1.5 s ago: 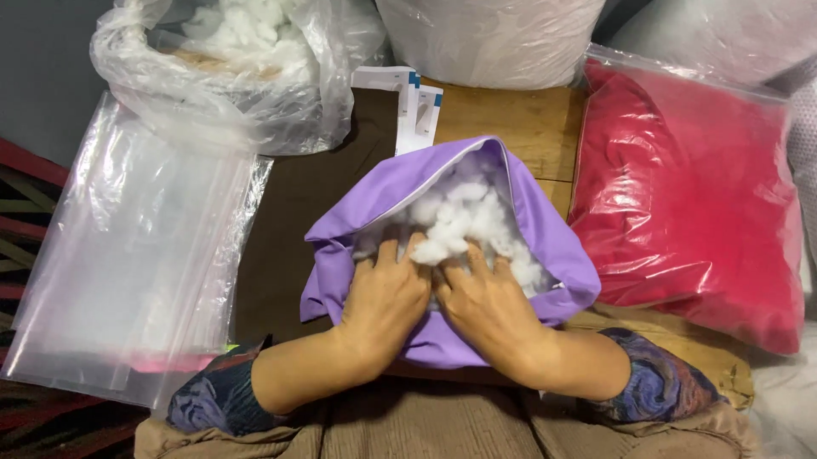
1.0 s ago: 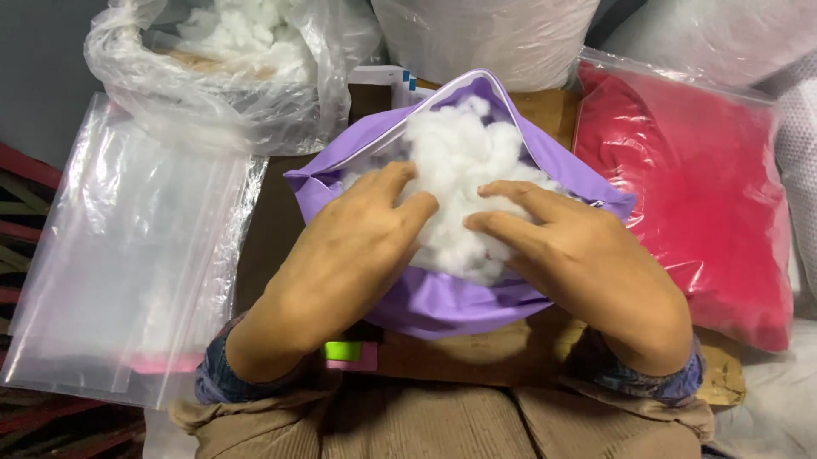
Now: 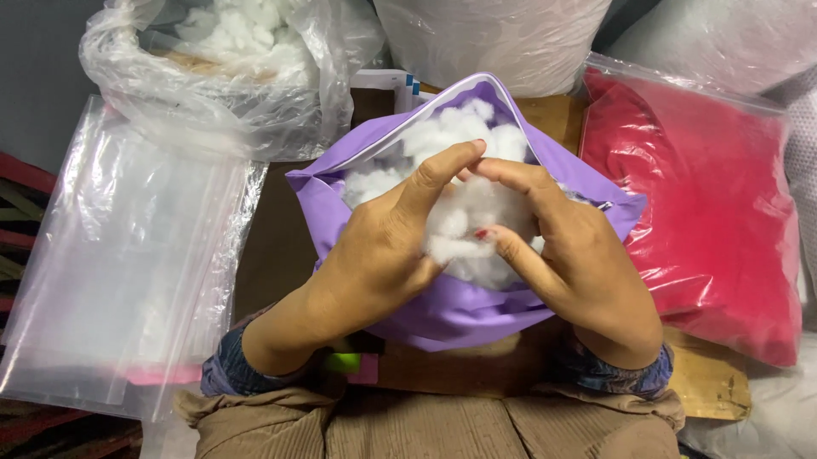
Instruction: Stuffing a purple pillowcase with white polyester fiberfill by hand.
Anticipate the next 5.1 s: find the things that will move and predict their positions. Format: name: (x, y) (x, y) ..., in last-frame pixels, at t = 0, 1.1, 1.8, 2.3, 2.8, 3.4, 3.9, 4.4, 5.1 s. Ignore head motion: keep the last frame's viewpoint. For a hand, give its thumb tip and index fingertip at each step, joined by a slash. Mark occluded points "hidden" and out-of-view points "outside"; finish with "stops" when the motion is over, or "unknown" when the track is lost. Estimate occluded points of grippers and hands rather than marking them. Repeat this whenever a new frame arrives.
white polyester fiberfill clump: (466, 214) (452, 205) (473, 214) (468, 214) (480, 209) (483, 221) (491, 218) (483, 212) (482, 213)
left hand: (434, 246)/(472, 147) (447, 241)/(448, 146) (439, 245)/(440, 133) (445, 246)/(446, 150) (412, 198)/(403, 198) (468, 240)/(459, 211) (422, 206)/(424, 180) (410, 213)/(421, 181) (426, 229)/(435, 173)
right hand: (487, 233)/(483, 168) (489, 227)/(472, 207) (525, 260)/(528, 220) (511, 233)/(500, 216) (548, 214)/(556, 193) (513, 232)/(517, 214) (574, 257)/(594, 225) (535, 230)/(551, 220) (520, 216)/(531, 211)

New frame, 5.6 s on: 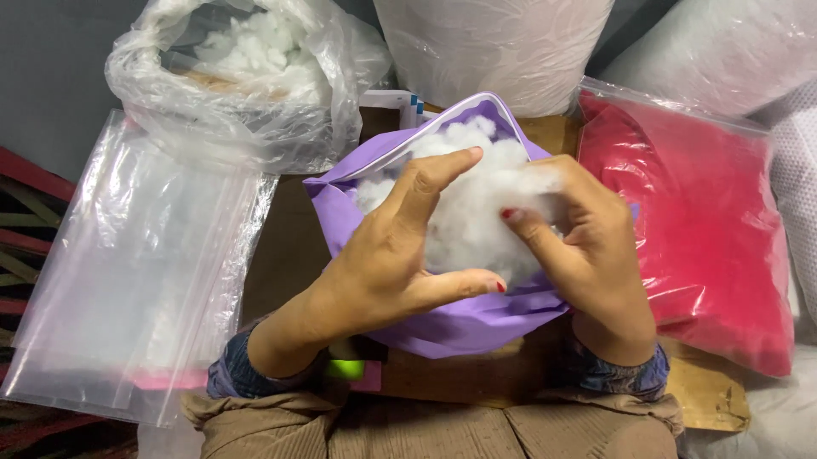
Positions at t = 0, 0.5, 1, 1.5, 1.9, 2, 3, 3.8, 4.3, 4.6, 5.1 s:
white polyester fiberfill clump: (485, 207) (491, 217) (510, 211) (491, 211) (484, 212) (484, 212) (489, 214) (472, 215) (492, 210) (461, 205) (483, 212)
left hand: (498, 289)/(474, 157) (454, 234)/(457, 224) (424, 228)/(428, 209) (495, 268)/(487, 162) (430, 221)/(449, 195) (426, 223)/(447, 195) (435, 230)/(444, 211) (427, 234)/(451, 180) (418, 222)/(448, 179) (429, 222)/(425, 170) (404, 232)/(446, 186)
right hand: (508, 207)/(513, 188) (524, 221)/(524, 214) (624, 203)/(630, 196) (509, 212)/(518, 192) (525, 235)/(525, 191) (547, 229)/(545, 196) (570, 192)/(619, 178) (522, 216)/(531, 208) (626, 164)/(654, 171) (485, 216)/(489, 185) (548, 209)/(570, 164)

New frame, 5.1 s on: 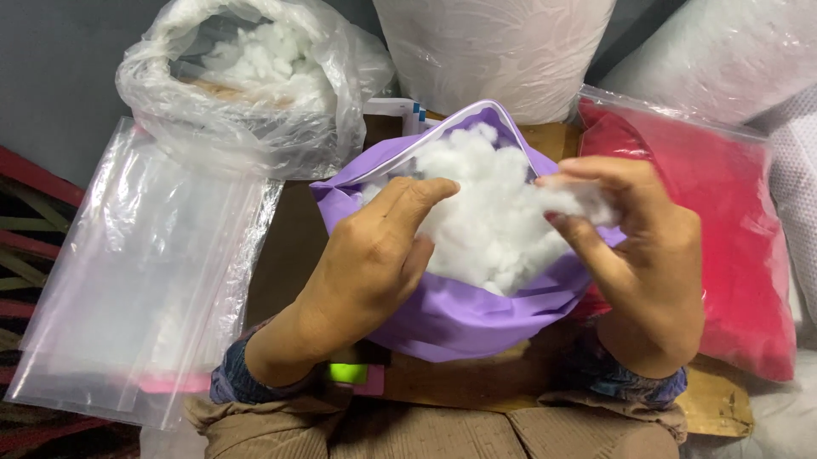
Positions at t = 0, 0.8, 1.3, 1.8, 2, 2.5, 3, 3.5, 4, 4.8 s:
white polyester fiberfill clump: (485, 214) (485, 229) (505, 217) (486, 216) (475, 220) (508, 224) (495, 228) (478, 231) (506, 226) (468, 212)
left hand: (409, 234)/(449, 189) (452, 254)/(482, 178) (457, 226)/(459, 169) (503, 277)/(485, 165) (484, 257)/(480, 167) (462, 236)/(471, 200) (448, 243)/(464, 155) (442, 251)/(474, 176) (478, 245)/(485, 205) (438, 248)/(434, 258)
right hand: (549, 212)/(570, 168) (495, 255)/(508, 245) (620, 208)/(670, 202) (506, 239)/(524, 221) (517, 232)/(527, 215) (585, 229)/(640, 204) (521, 262)/(577, 196) (495, 268)/(454, 236) (543, 237)/(550, 215) (557, 248)/(553, 213)

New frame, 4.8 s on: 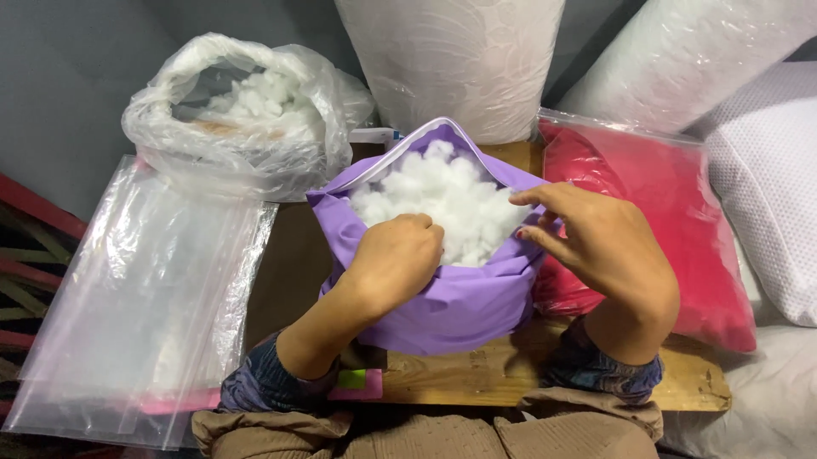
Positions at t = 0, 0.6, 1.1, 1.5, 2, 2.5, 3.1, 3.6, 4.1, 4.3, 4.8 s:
white polyester fiberfill clump: (449, 210) (457, 209) (429, 223) (450, 222) (453, 222) (442, 216) (450, 232) (461, 221) (468, 234) (484, 230) (488, 220)
left hand: (426, 247)/(422, 256) (438, 252)/(421, 254) (453, 284)/(430, 289) (456, 246)/(436, 179) (426, 210)/(428, 195) (419, 218)/(415, 206) (441, 223)/(430, 232) (425, 201)/(410, 179) (441, 230)/(438, 229) (432, 217)/(432, 204) (427, 212)/(424, 187)
right hand: (527, 231)/(521, 202) (531, 208)/(532, 191) (450, 207)/(438, 191) (481, 196)/(477, 175) (505, 199)/(515, 180) (477, 202)/(490, 155) (483, 237)/(481, 236) (575, 222)/(590, 204) (497, 226)/(496, 220) (555, 227)/(548, 206) (538, 260)/(546, 223)

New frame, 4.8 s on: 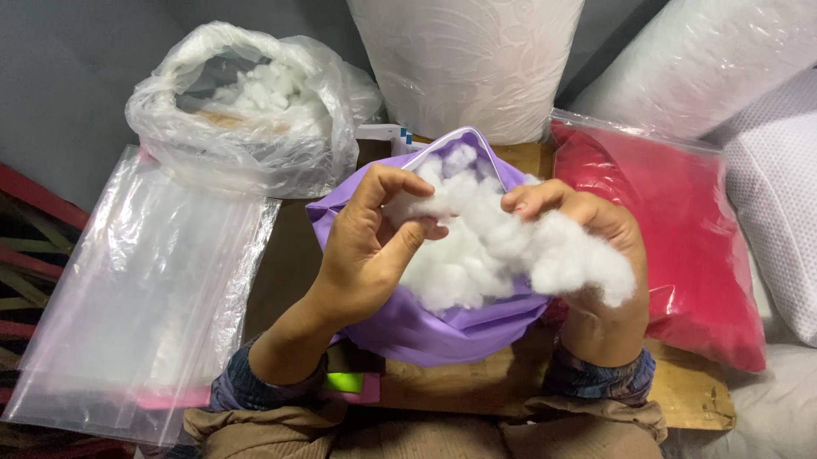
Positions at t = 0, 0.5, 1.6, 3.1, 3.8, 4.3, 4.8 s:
white polyester fiberfill clump: (492, 232) (470, 246) (465, 228) (451, 230) (448, 236) (460, 219) (461, 220)
left hand: (430, 221)/(428, 196) (446, 270)/(479, 222) (427, 231)/(421, 223) (428, 258)/(447, 239) (413, 199)/(429, 189) (361, 176)/(387, 171) (441, 217)/(435, 223)
right hand: (542, 275)/(552, 238) (486, 237)/(491, 232) (523, 227)/(528, 226) (457, 265)/(450, 214) (473, 294)/(456, 254) (510, 255)/(506, 208) (495, 258)/(507, 204)

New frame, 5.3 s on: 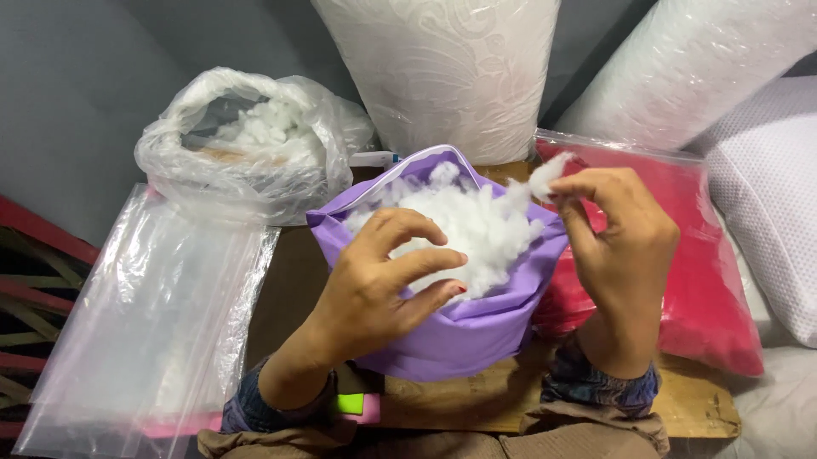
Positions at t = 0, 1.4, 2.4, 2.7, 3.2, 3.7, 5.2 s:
white polyester fiberfill clump: (470, 229) (453, 240) (445, 234) (430, 239) (431, 243) (417, 231) (439, 242)
left hand: (461, 277)/(461, 261) (439, 265)/(445, 243) (392, 214)/(402, 207) (388, 243)/(411, 223) (393, 251)/(391, 244) (393, 228)/(399, 206) (428, 230)/(425, 220)
right hand: (562, 189)/(556, 188) (465, 261)/(484, 228) (502, 206)/(482, 188) (435, 291)/(424, 242) (457, 284)/(446, 261) (429, 257)/(427, 224) (475, 240)/(460, 191)

